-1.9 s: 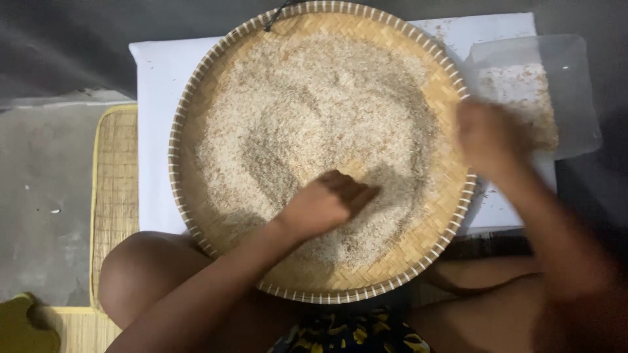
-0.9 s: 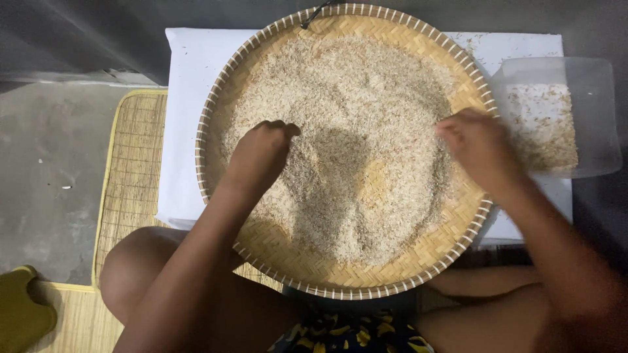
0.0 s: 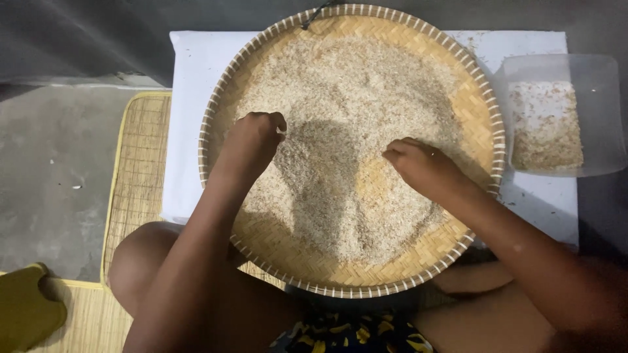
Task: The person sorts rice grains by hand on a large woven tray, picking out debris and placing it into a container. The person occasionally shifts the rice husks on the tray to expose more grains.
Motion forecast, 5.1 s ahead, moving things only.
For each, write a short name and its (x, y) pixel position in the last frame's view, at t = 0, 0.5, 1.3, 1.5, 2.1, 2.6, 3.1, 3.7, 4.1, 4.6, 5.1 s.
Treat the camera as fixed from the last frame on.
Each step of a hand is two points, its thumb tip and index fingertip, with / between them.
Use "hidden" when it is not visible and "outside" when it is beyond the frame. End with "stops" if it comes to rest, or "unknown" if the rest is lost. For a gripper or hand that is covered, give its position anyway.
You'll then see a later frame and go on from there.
left hand: (276, 138)/(281, 133) (265, 151)/(269, 155) (390, 198)/(395, 192) (405, 195)/(414, 193) (353, 190)/(354, 194) (353, 188)/(352, 189) (342, 170)/(344, 171) (336, 173)/(341, 164) (323, 164)/(326, 157) (311, 135)/(320, 135) (343, 137)/(350, 133)
right hand: (397, 162)/(390, 161) (398, 165)/(401, 164) (408, 167)/(379, 197) (399, 163)/(397, 188) (419, 236)/(441, 230) (408, 227)/(412, 235) (571, 110)/(582, 121) (351, 157)/(362, 120) (353, 207)/(343, 194) (387, 136)/(386, 124) (383, 133)/(386, 128)

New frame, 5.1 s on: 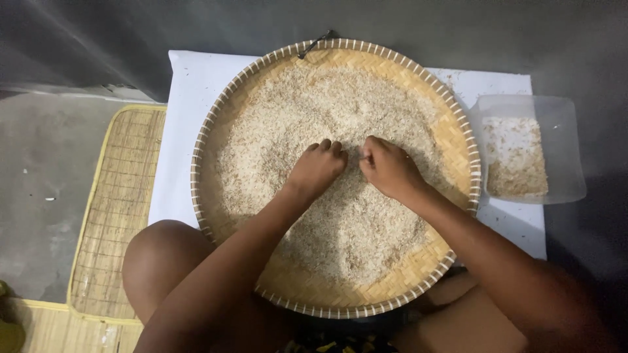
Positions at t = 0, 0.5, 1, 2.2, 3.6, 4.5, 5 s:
left hand: (331, 163)/(338, 159) (371, 178)/(379, 177) (293, 124)/(298, 123) (384, 206)/(391, 202) (364, 184)/(374, 180) (328, 132)/(336, 132) (291, 138)/(293, 144)
right hand: (368, 160)/(370, 156) (368, 155)/(363, 164) (363, 146)/(360, 137) (382, 179)/(383, 193) (449, 160)/(442, 149) (493, 133)/(487, 127) (512, 127)/(517, 118)

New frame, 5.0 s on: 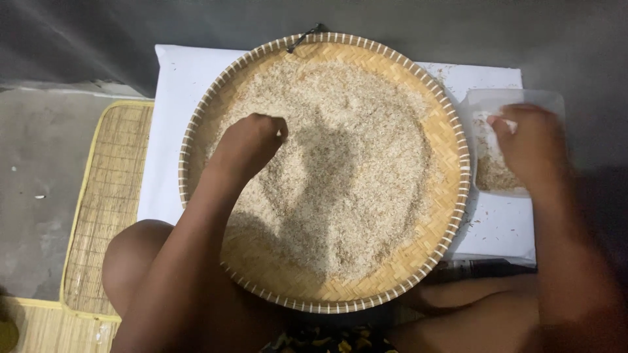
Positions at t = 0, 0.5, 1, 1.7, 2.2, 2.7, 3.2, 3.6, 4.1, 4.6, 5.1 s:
left hand: (276, 136)/(278, 142) (277, 164)/(278, 169) (330, 205)/(333, 203) (226, 159)/(229, 167) (228, 168)/(238, 165) (348, 231)/(351, 222) (334, 241)/(339, 244) (353, 246)/(356, 247) (337, 212)/(351, 204) (309, 241)/(310, 241) (307, 242)/(310, 244)
right hand: (498, 124)/(503, 115) (395, 151)/(424, 155) (354, 166)/(349, 189) (495, 134)/(498, 132) (436, 172)/(428, 169) (356, 190)/(342, 215) (508, 134)/(532, 110) (377, 206)/(373, 219) (417, 162)/(412, 172) (387, 208)/(387, 221) (348, 262)/(348, 261)

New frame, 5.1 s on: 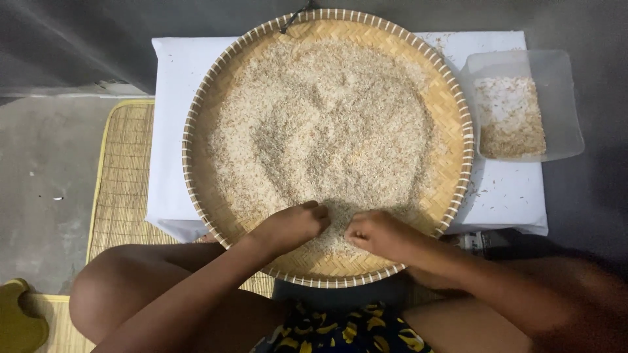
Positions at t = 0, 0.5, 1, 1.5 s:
left hand: (312, 223)/(315, 224) (343, 240)/(348, 234) (287, 146)/(282, 157) (336, 177)/(341, 168)
right hand: (354, 241)/(354, 240) (352, 207)/(341, 221) (497, 102)/(527, 69) (366, 170)/(355, 183)

